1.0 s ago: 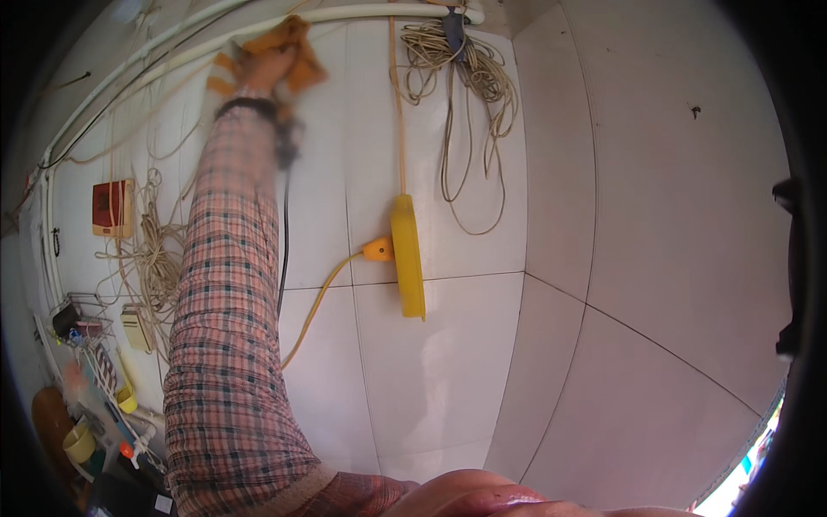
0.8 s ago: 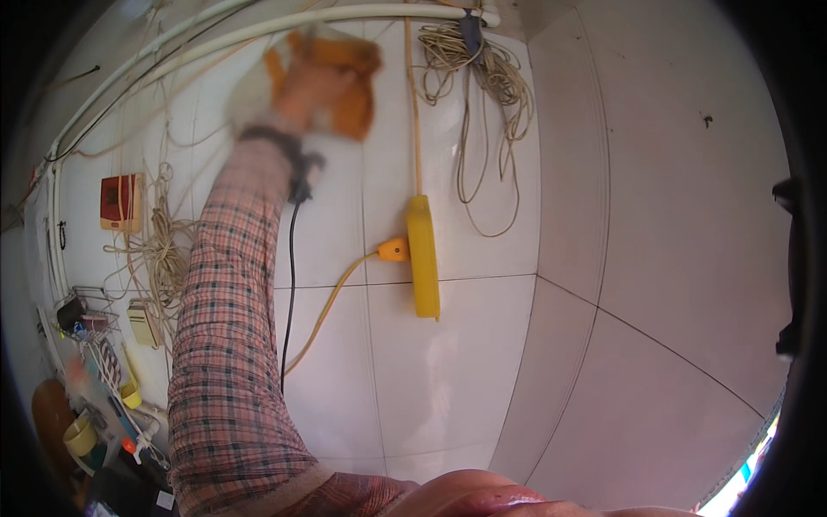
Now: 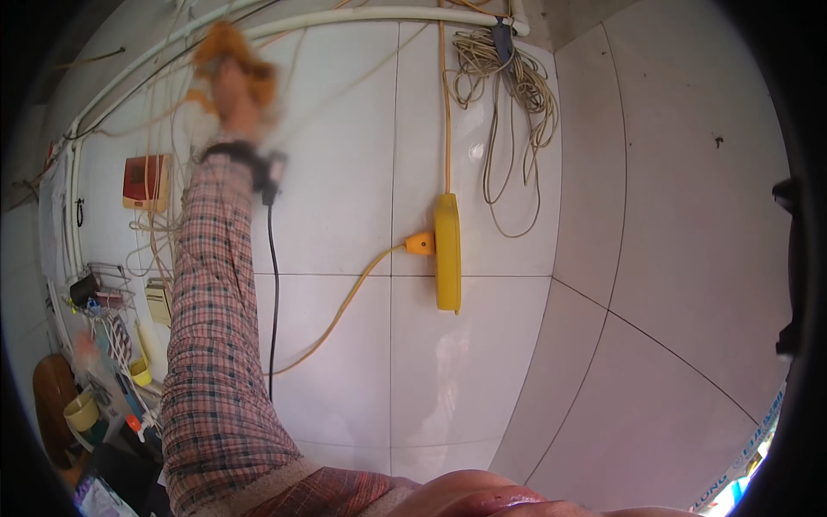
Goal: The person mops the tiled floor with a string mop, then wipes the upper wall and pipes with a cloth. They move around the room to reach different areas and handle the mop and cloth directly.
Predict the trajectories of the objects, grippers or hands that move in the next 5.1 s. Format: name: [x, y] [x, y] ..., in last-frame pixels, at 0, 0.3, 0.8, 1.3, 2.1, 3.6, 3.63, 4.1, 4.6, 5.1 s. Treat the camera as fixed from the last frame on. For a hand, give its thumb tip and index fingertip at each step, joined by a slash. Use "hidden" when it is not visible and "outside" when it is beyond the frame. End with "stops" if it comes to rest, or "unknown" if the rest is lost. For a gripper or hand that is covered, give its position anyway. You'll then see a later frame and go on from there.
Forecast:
orange and white cloth: [233, 78] [252, 78] [287, 63] [338, 70] [303, 139] [350, 159] stops
coiled beige cable bundle with dark tie: [507, 72] [507, 72] [507, 72] [507, 72] [507, 72] [471, 76] [471, 75] [468, 67] [473, 61] [463, 68]
left hand: [252, 69]/[246, 66] [277, 67]/[265, 54] [320, 56]/[303, 45] [335, 58]/[324, 61] [326, 127]/[314, 103] [376, 143]/[376, 129] [375, 142]/[373, 128] [372, 152]/[372, 132] [371, 154]/[367, 138] [371, 155]/[361, 149]
right hand: outside outside/[689, 515] outside/[680, 516] [614, 513]/[655, 499] [603, 514]/[644, 501] [491, 114]/[526, 85] [490, 109]/[524, 80] [481, 83]/[495, 61] [490, 72]/[501, 56] [474, 81]/[497, 55]

